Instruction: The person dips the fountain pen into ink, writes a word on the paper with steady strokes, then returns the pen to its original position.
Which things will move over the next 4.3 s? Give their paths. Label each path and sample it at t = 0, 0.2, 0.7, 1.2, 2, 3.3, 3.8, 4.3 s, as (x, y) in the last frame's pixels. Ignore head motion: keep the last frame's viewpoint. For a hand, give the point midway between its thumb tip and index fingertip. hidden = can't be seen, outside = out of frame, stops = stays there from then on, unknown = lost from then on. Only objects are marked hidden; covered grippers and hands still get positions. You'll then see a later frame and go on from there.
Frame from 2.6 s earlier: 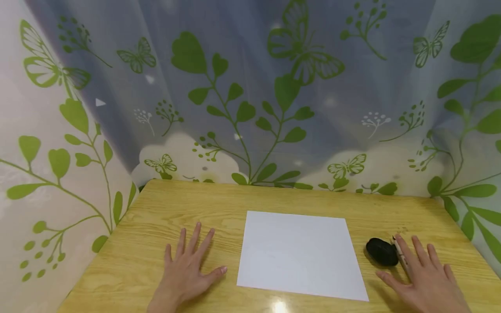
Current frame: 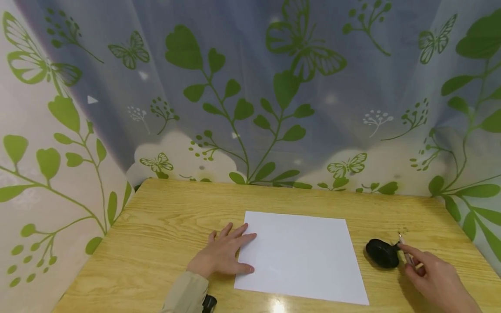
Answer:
beige fountain pen: (407, 252) (408, 251) (401, 250) (396, 254) (415, 254) (415, 265) (408, 263) (405, 262)
right hand: (394, 249) (395, 249) (390, 247) (388, 249) (392, 243) (385, 250) (380, 250) (379, 249)

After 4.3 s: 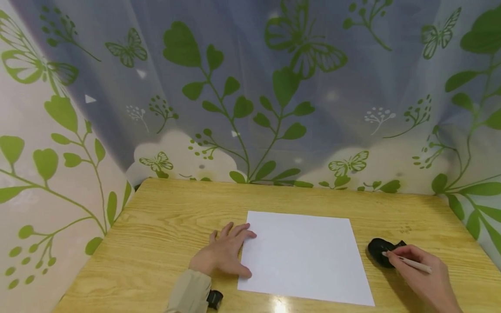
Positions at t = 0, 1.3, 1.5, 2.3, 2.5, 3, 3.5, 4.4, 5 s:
beige fountain pen: (408, 262) (410, 258) (408, 256) (376, 251) (367, 250) (347, 245) (328, 240) (300, 234) (288, 231)
right hand: (382, 249) (382, 240) (379, 235) (349, 233) (341, 233) (324, 232) (307, 231) (283, 228) (272, 227)

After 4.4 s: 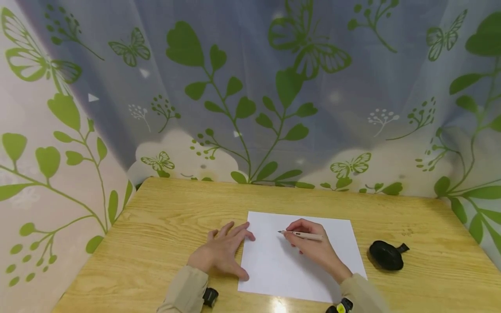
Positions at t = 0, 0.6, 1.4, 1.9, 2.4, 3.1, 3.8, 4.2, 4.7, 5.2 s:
beige fountain pen: (301, 235) (289, 233) (279, 230) (276, 230) (276, 230) (277, 230) (281, 231) (283, 231) (287, 231) (290, 231)
right hand: (284, 229) (273, 228) (265, 227) (262, 228) (261, 228) (264, 229) (268, 230) (270, 230) (273, 230) (275, 231)

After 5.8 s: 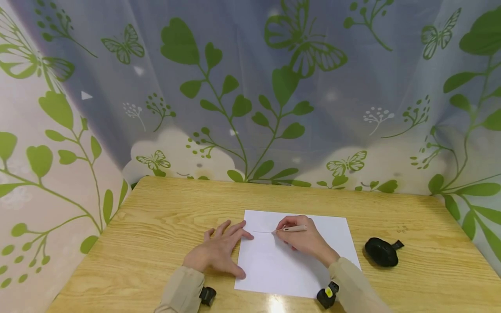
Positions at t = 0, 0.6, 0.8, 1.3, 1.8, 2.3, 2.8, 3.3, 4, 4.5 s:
beige fountain pen: (290, 230) (294, 230) (296, 231) (299, 230) (302, 231) (304, 232) (309, 233) (314, 234) (320, 235) (324, 235)
right hand: (275, 229) (279, 229) (280, 229) (284, 229) (287, 230) (288, 230) (293, 230) (297, 231) (302, 232) (305, 232)

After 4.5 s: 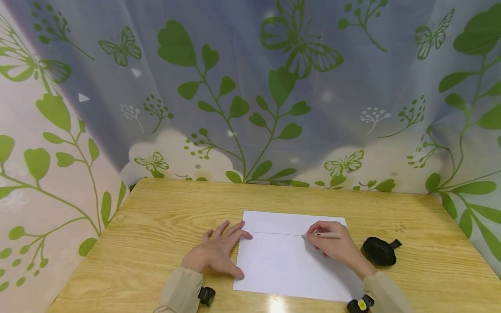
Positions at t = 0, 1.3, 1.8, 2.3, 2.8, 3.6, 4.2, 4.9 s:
beige fountain pen: (323, 235) (333, 236) (337, 236) (340, 237) (344, 237) (350, 237) stops
right hand: (304, 232) (314, 233) (318, 233) (321, 233) (323, 234) (328, 234) (332, 235) (333, 235)

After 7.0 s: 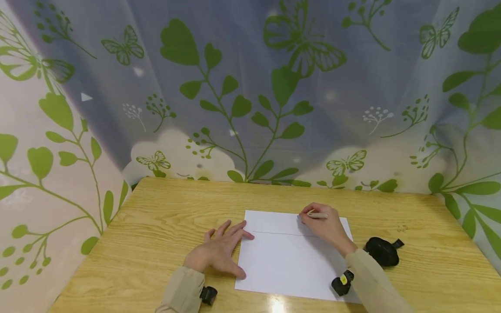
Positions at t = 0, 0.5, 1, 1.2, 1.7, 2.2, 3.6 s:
beige fountain pen: (313, 215) (313, 215) (314, 216) (314, 216) (314, 218) (314, 220) (315, 225)
right hand: (298, 213) (298, 213) (299, 213) (298, 214) (298, 216) (298, 218) (299, 223)

